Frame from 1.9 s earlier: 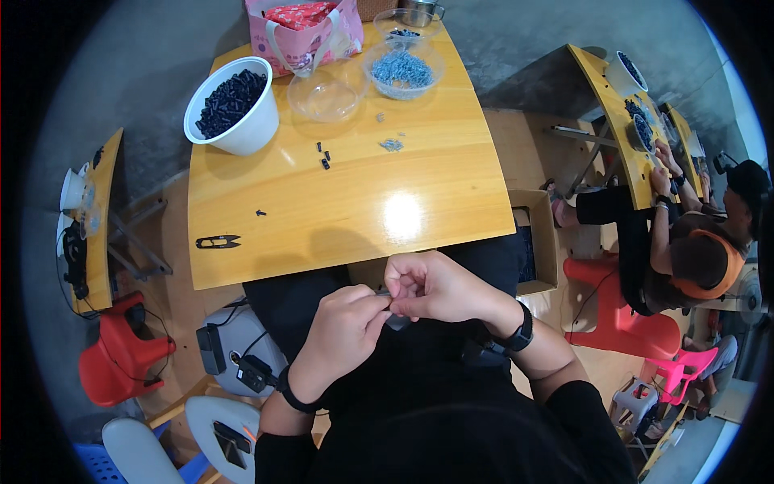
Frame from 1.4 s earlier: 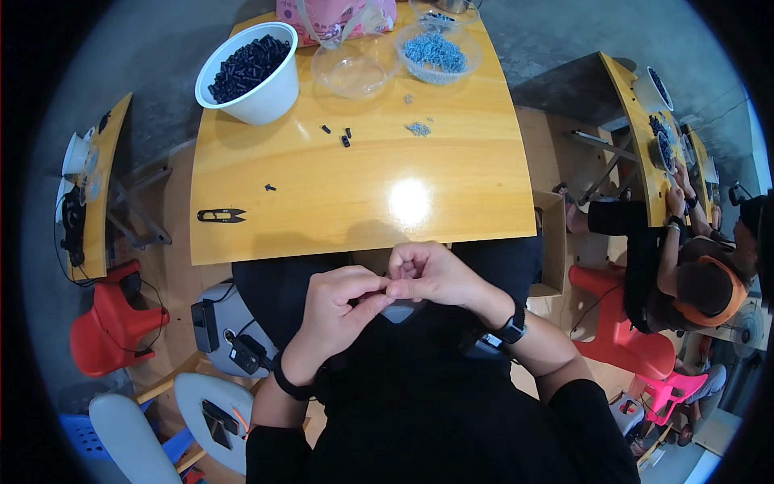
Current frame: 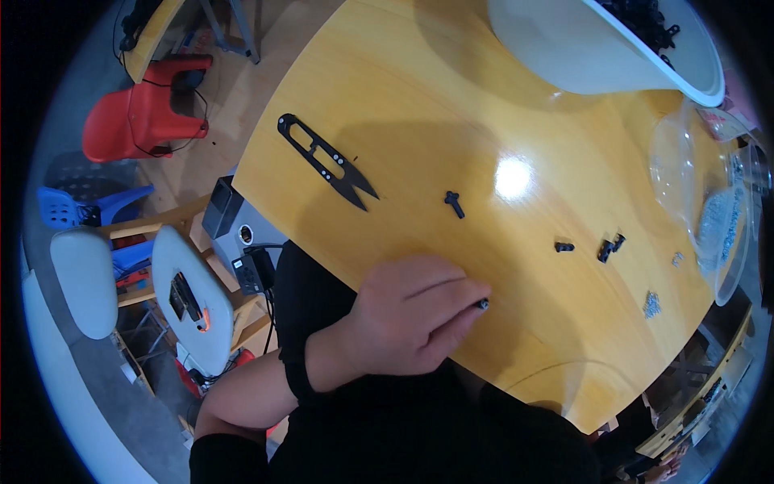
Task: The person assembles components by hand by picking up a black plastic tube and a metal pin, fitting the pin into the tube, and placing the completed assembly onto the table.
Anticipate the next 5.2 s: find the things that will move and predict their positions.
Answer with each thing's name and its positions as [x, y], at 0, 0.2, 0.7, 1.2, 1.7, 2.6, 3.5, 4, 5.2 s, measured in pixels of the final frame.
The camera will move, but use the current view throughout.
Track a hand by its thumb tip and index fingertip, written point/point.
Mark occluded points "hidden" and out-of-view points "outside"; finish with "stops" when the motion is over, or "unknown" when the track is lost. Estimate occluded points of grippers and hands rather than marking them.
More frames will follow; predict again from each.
black plastic tube: hidden hidden [503, 436] outside hidden hidden hidden hidden hidden
black plastic pin piece: [481, 304] [467, 287] [440, 189] [414, 148] [441, 228] [458, 259] [554, 336] [528, 309] outside
left hand: [475, 305]/[484, 291] [464, 291]/[477, 282] [438, 200]/[441, 188] [411, 154]/[416, 142] [441, 236]/[446, 228] [457, 266]/[458, 255] [542, 354]/[552, 341] [524, 316]/[535, 305] outside
right hand: [384, 281]/[378, 285] [413, 286]/[405, 289] [507, 440]/[507, 426] outside [594, 410]/[606, 404] [584, 227]/[586, 223] [603, 340]/[606, 330] [585, 309]/[589, 300] outside

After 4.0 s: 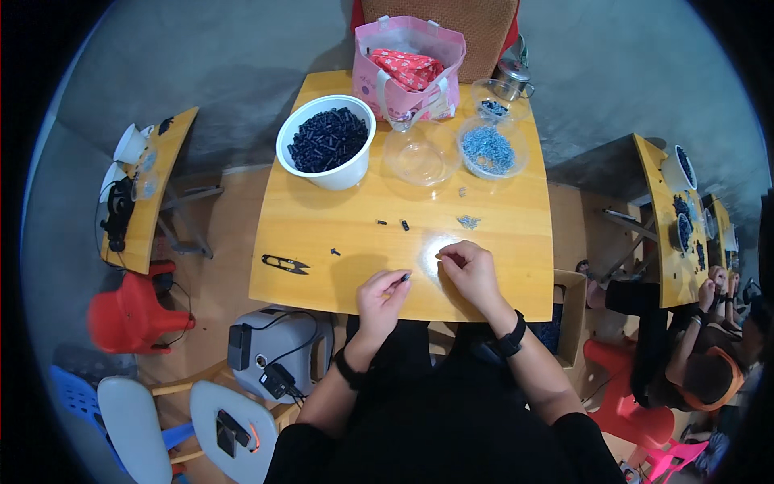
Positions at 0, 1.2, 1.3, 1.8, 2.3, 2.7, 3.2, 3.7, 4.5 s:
black plastic pin piece: [404, 277] [434, 311] [451, 312] [487, 327] [494, 328] [501, 339] [500, 346] [487, 318] [471, 328]
black plastic tube: hidden hidden hidden hidden [516, 326] [514, 337] [517, 347] [500, 316] [482, 322]
left hand: [405, 282]/[406, 273] [440, 317]/[436, 303] [456, 321]/[450, 306] [495, 331]/[487, 323] [501, 335]/[492, 326] [502, 344]/[499, 335] [506, 352]/[499, 341] [487, 331]/[484, 322] [464, 321]/[473, 320]
right hand: [445, 258]/[443, 253] [450, 302]/[448, 292] [465, 307]/[466, 299] [500, 328]/[508, 325] [503, 334]/[511, 327] [511, 342]/[517, 333] [508, 357]/[515, 345] [477, 352]/[489, 307] [461, 334]/[471, 305]

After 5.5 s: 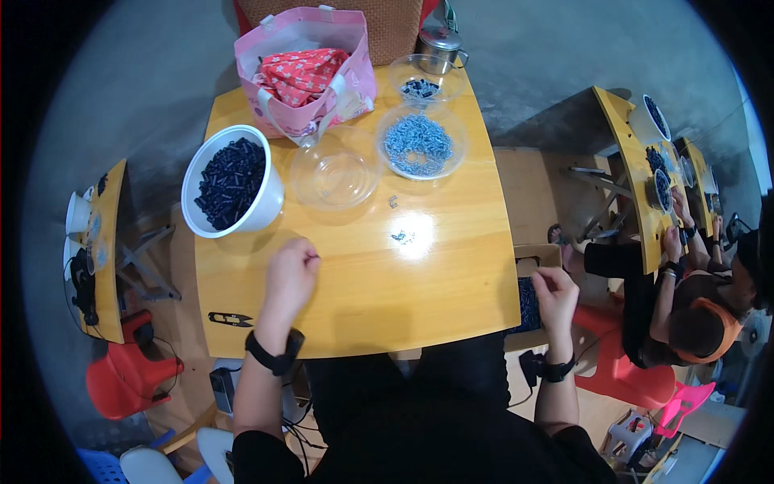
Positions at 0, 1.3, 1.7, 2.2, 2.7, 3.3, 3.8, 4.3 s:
handful of black plastic parts: hidden hidden [228, 180] [266, 239] [324, 264] [359, 278] [354, 275] [351, 277]
left hand: [313, 260]/[309, 254] [255, 205]/[239, 164] [241, 169]/[239, 181] [258, 199]/[269, 207] [329, 253]/[330, 254] [374, 285]/[366, 251] [384, 306]/[324, 255] [353, 311]/[325, 281]
right hand: [531, 276]/[533, 271] [435, 230]/[436, 228] [437, 228]/[439, 226] [441, 225]/[441, 224] [378, 312]/[376, 311] [466, 254]/[467, 250] [392, 266]/[392, 261] [458, 271]/[460, 265]

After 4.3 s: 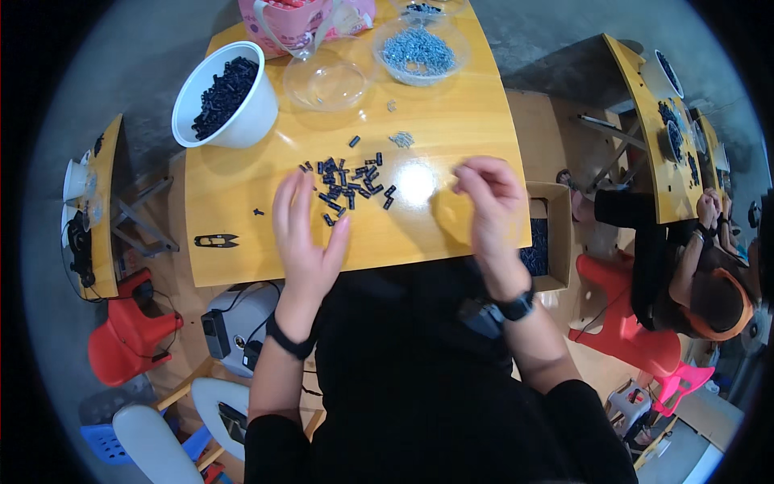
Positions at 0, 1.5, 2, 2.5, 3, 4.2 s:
black plastic pin piece: hidden [300, 214] [391, 208] [405, 271] [402, 295] [334, 246]
left hand: [343, 221]/[311, 184] [300, 220]/[295, 220] [388, 214]/[387, 209] [404, 281]/[398, 262] [403, 303]/[399, 290] [335, 255]/[334, 241]
right hand: [461, 174]/[462, 168] [422, 214]/[425, 212] [424, 219]/[427, 214] [427, 268]/[429, 258] [415, 297]/[418, 289] [369, 166]/[369, 163]

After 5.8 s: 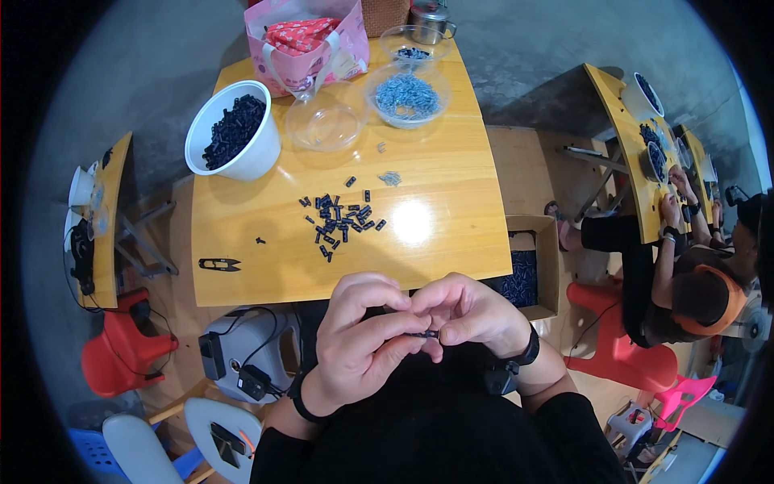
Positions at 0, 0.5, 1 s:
left hand: [427, 341]/[417, 323] [412, 323]/[409, 311] [345, 263]/[343, 255]
right hand: [442, 337]/[401, 318] [421, 319]/[395, 314] [527, 250]/[536, 235]

